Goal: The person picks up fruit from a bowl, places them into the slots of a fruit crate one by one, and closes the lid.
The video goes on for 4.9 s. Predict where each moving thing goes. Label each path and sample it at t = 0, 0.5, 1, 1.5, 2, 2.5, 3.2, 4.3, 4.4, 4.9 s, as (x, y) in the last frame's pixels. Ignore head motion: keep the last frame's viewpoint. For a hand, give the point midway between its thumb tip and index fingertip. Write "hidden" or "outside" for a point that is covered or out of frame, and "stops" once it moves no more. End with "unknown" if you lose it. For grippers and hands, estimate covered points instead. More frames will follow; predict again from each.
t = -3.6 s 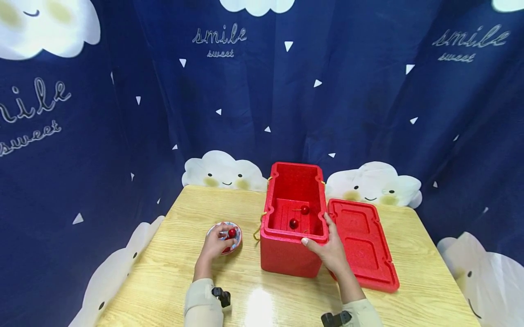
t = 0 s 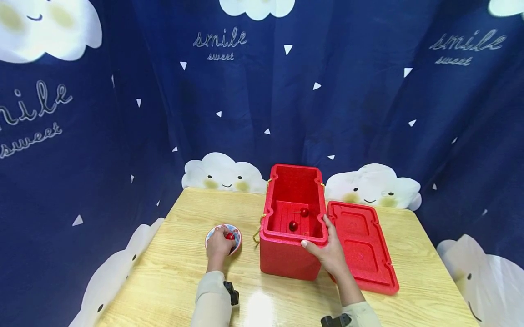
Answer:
dark red cherry: (230, 236) (230, 235) (230, 233) (230, 228) (233, 219) (235, 212) (248, 203) (264, 198) (266, 197) (275, 188)
left hand: (235, 238) (234, 237) (234, 231) (234, 228) (236, 218) (240, 211) (252, 202) (269, 198) (270, 197) (280, 188)

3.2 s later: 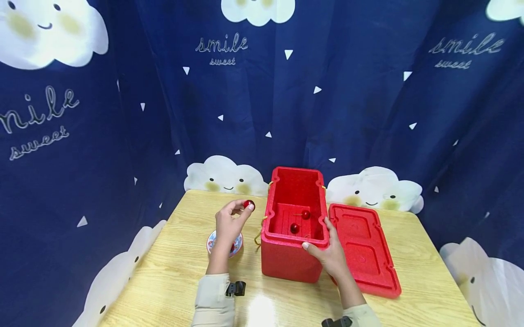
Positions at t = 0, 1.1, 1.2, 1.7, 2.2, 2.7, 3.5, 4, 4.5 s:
dark red cherry: (249, 205) (265, 200) (266, 199) (276, 190) (286, 180) (289, 172) (297, 181) (304, 192) (299, 197)
left hand: (253, 204) (270, 200) (270, 199) (280, 190) (290, 181) (295, 172) (302, 182) (308, 191) (304, 196)

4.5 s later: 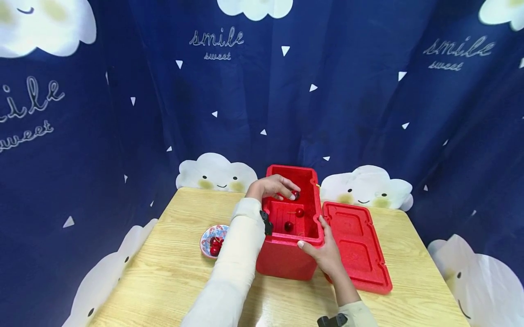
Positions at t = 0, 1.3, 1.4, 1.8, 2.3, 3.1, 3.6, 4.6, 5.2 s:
left hand: (299, 194) (284, 198) (282, 201) (268, 208) (252, 219) (235, 235) (228, 244) stops

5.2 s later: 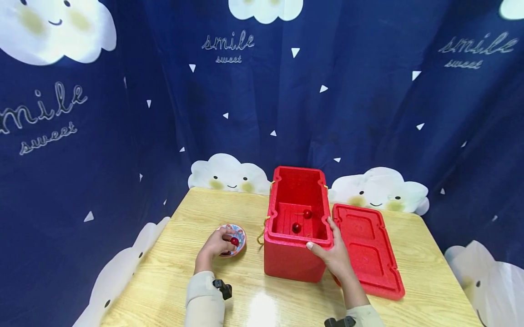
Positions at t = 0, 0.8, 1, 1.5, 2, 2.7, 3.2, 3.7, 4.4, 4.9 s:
dark red cherry: (235, 242) (236, 243) (237, 243) (236, 240) (234, 237) (233, 240) (240, 237) (249, 231) (256, 216) (266, 208)
left hand: (238, 241) (239, 243) (239, 243) (239, 241) (238, 237) (236, 240) (243, 236) (251, 231) (259, 216) (269, 208)

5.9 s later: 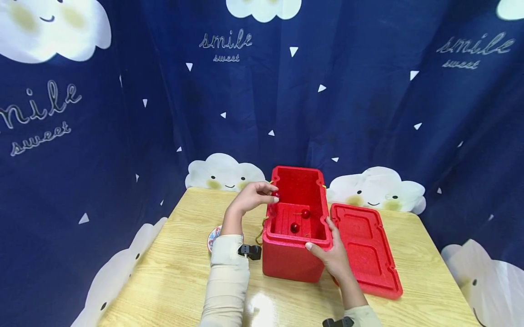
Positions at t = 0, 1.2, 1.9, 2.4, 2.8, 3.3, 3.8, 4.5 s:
dark red cherry: (274, 194) (292, 193) (300, 197) (301, 199) (302, 200) hidden hidden hidden
left hand: (279, 195) (296, 192) (304, 196) (305, 197) (306, 199) (306, 195) (291, 203) (271, 219)

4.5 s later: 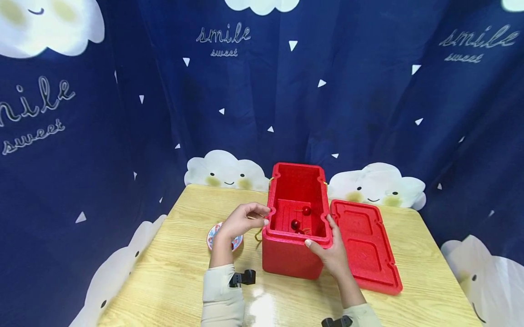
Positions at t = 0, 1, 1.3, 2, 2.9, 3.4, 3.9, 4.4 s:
dark red cherry: (219, 238) (219, 238) (219, 238) (219, 238) (221, 237) (226, 233) (231, 233) (234, 232)
left hand: (270, 217) (246, 230) (237, 234) (224, 237) (229, 235) (232, 234) stops

